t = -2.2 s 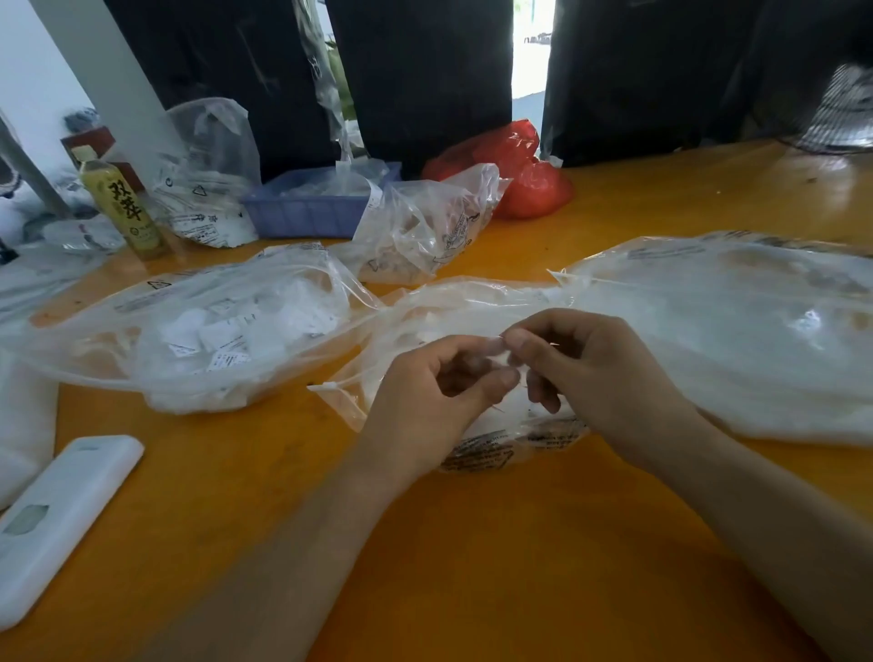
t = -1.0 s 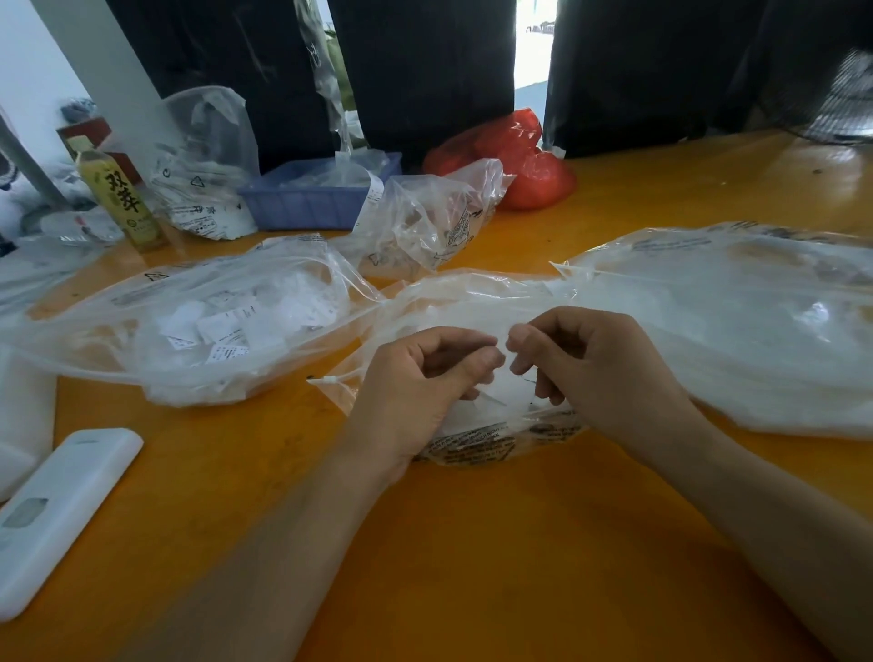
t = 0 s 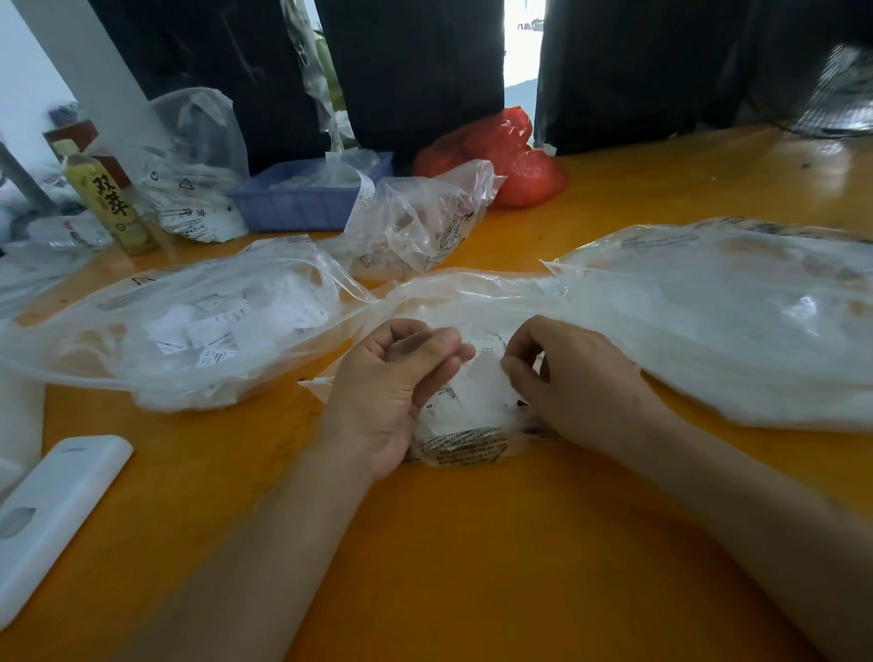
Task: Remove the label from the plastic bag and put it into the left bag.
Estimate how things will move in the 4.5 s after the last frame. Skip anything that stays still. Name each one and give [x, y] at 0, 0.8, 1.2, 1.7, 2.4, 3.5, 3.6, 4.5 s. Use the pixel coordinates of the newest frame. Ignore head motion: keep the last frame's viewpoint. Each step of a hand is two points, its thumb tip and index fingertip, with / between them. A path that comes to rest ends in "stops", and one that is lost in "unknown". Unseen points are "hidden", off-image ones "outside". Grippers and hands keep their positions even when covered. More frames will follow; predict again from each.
small clear plastic pouch: [443, 352] [444, 346] [462, 363] [478, 376] [480, 374] [472, 373] [477, 366] hidden
white printed label: hidden [526, 313] [549, 290] [512, 329] [502, 339] [474, 370] [479, 364] hidden
left hand: [452, 337]/[434, 328] [442, 329]/[443, 320] [480, 349]/[470, 327] [499, 372]/[483, 357] [496, 365]/[479, 353] [472, 341]/[470, 332] [475, 343]/[469, 327] [260, 323]/[231, 336]
right hand: [506, 356]/[510, 362] [531, 310]/[510, 298] [545, 293]/[561, 235] [514, 321]/[506, 311] [509, 327]/[503, 318] [492, 358]/[477, 337] [503, 343]/[493, 326] [694, 282]/[692, 313]

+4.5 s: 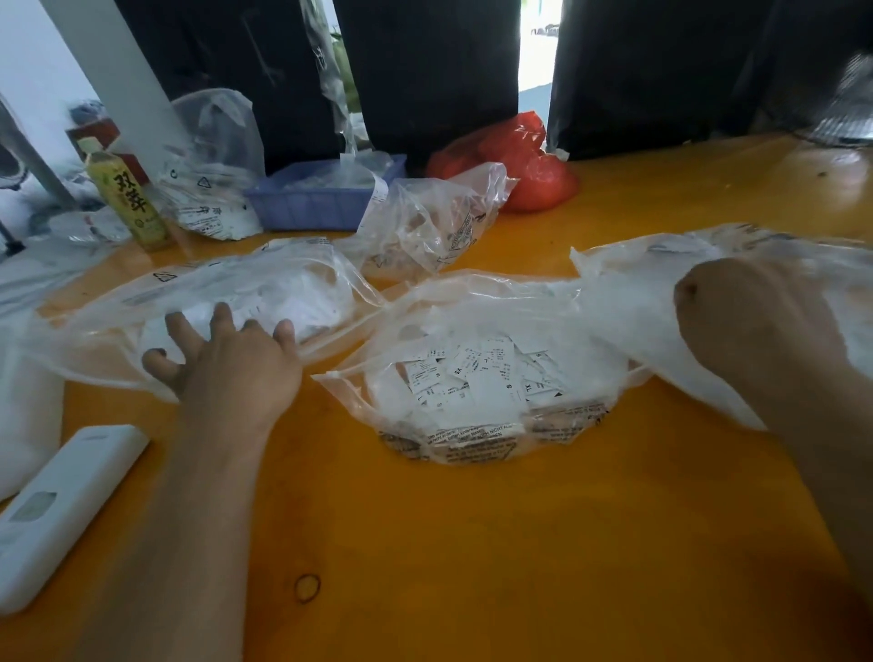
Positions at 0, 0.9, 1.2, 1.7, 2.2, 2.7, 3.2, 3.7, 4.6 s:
small clear plastic pouch: hidden [540, 337] [487, 369] [487, 366] [496, 358] [438, 345] [444, 349] [461, 355] [476, 363]
white printed label: hidden hidden hidden hidden hidden hidden [552, 310] [542, 298] [531, 309]
left hand: [275, 319]/[246, 332] [424, 305]/[470, 349] [485, 325]/[492, 357] [475, 340]/[481, 344] [493, 341]/[485, 335] [445, 326]/[444, 319] [470, 334]/[459, 326] [474, 340]/[473, 326] [480, 341]/[487, 327]
right hand: [706, 288]/[704, 320] [550, 311]/[553, 311] [494, 367]/[494, 360] [510, 343]/[511, 330] [517, 336]/[522, 338] [487, 405]/[486, 371] [539, 313]/[549, 323] [535, 313]/[549, 283] [535, 302]/[539, 302]

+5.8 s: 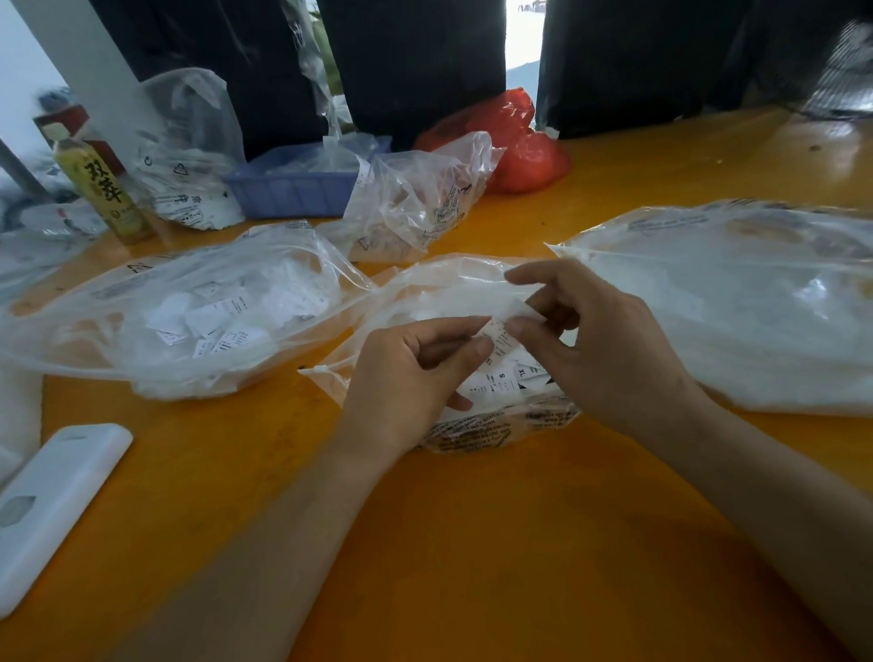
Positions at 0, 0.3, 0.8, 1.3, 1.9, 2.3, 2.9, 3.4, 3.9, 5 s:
small clear plastic pouch: [477, 362] [479, 358] [475, 356] [447, 350] hidden hidden hidden hidden hidden hidden
white printed label: [502, 337] [481, 359] [474, 358] [447, 350] [305, 347] [214, 345] stops
small clear plastic pouch: hidden hidden hidden hidden hidden hidden [566, 270] [500, 341] [490, 351] [433, 326]
left hand: [483, 343]/[488, 316] [478, 333]/[480, 311] [471, 328]/[475, 309] [461, 332]/[460, 278] [240, 324]/[242, 318] [309, 279]/[321, 282] [452, 303]/[458, 284] [483, 331]/[490, 319] [484, 321]/[481, 328] [442, 308]/[438, 305]
right hand: [512, 319]/[508, 280] [508, 312]/[498, 301] [501, 319]/[498, 321] [524, 303]/[524, 297] [712, 302]/[711, 306] [677, 313]/[691, 314] [577, 263]/[571, 246] [522, 311]/[511, 298] [503, 316]/[510, 335] [491, 388]/[485, 371]

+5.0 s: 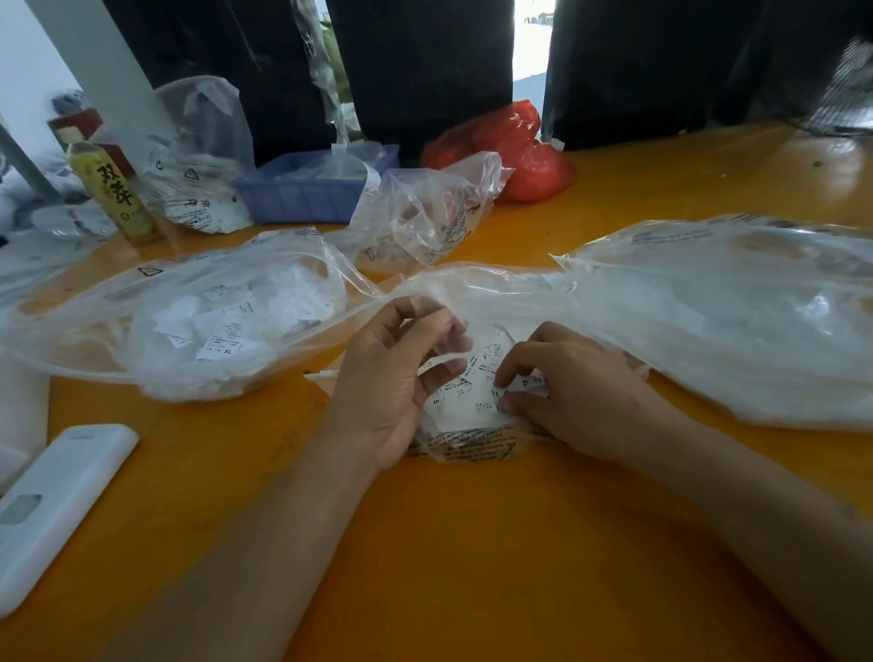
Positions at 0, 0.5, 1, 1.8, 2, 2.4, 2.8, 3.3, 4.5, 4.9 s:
small clear plastic pouch: [439, 334] [456, 349] [467, 351] [482, 366] [480, 366] [477, 365] [477, 364] [484, 368] hidden hidden
white printed label: [516, 392] [518, 333] [532, 306] [507, 315] [511, 310] [511, 313] [506, 322] [503, 351] hidden hidden
left hand: [447, 316]/[445, 313] [464, 331]/[463, 320] [474, 333]/[482, 320] [498, 355]/[488, 341] [496, 358]/[490, 340] [493, 356]/[485, 335] [491, 357]/[483, 333] [484, 348]/[485, 325] [237, 335]/[235, 351] [280, 291]/[280, 307]
right hand: [495, 396]/[489, 379] [537, 328]/[528, 328] [546, 298]/[550, 317] [527, 306]/[530, 312] [529, 304]/[532, 308] [530, 310]/[530, 311] [534, 311]/[534, 309] [522, 330]/[520, 302] [723, 327]/[710, 323] [675, 256]/[691, 307]

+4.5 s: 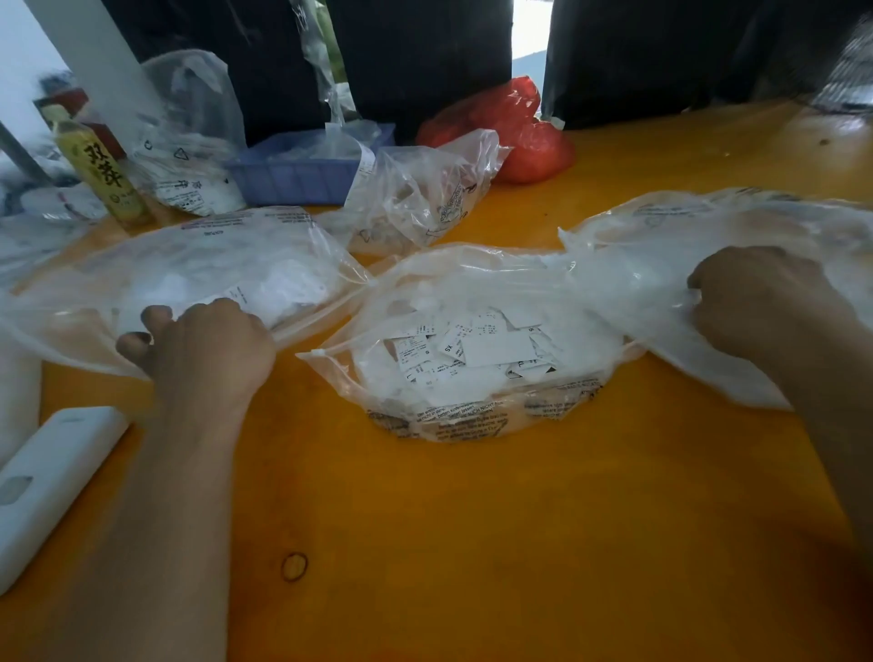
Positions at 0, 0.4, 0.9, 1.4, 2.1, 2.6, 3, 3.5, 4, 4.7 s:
small clear plastic pouch: hidden hidden [491, 322] [486, 338] [435, 311] [447, 323] [460, 328] [470, 331] [466, 335] [477, 337]
white printed label: hidden hidden hidden hidden [517, 286] [526, 270] [544, 249] [536, 257] [513, 296] [479, 337]
left hand: [227, 317]/[226, 333] [269, 271]/[270, 288] [491, 318]/[489, 307] [481, 318]/[476, 312] [438, 294]/[445, 286] [450, 307]/[460, 292] [461, 315]/[473, 298] [473, 324]/[484, 304] [468, 320]/[476, 300] [479, 320]/[479, 296]
right hand: [722, 308]/[709, 304] [674, 234]/[689, 286] [517, 285]/[492, 296] [506, 297]/[508, 323] [535, 284]/[532, 290] [539, 268]/[536, 286] [548, 261]/[535, 262] [541, 266]/[529, 276] [517, 296]/[526, 322] [508, 308]/[497, 283]

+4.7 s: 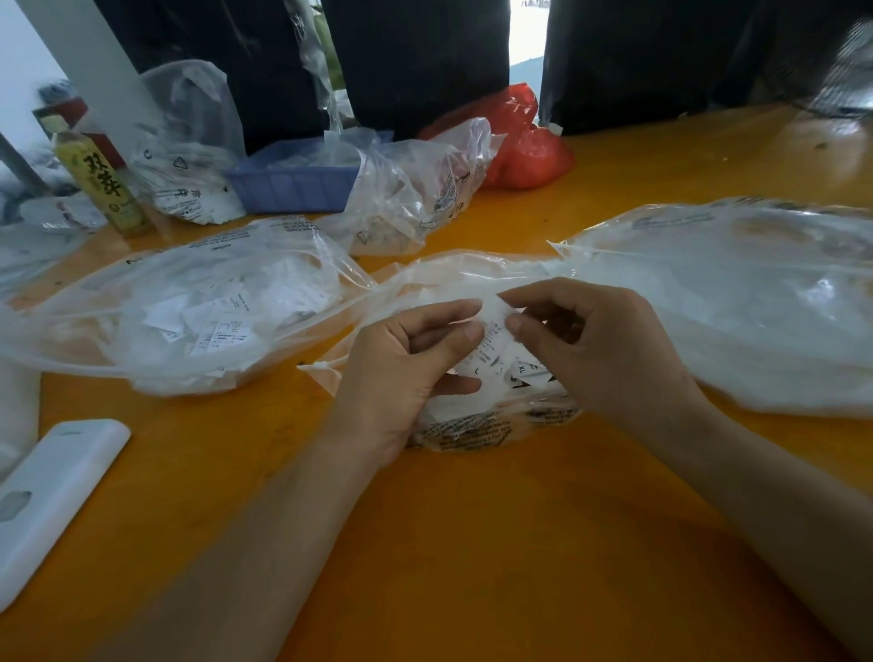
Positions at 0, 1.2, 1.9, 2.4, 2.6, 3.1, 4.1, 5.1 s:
white printed label: [483, 347] [225, 341] stops
small clear plastic pouch: hidden hidden [498, 337] [497, 347] [497, 350] [494, 349] [441, 336] [463, 341]
left hand: [483, 329]/[483, 305] [405, 277]/[425, 314] [490, 326]/[488, 314] [481, 326]/[484, 330] [483, 328]/[489, 326] [487, 329]/[485, 328] [452, 305]/[451, 305] [473, 330]/[465, 318]
right hand: [512, 317]/[500, 292] [714, 307]/[711, 317] [515, 304]/[506, 335] [516, 307]/[513, 331] [507, 308]/[512, 345] [518, 301]/[522, 323] [479, 375]/[516, 396] [542, 285]/[555, 294]

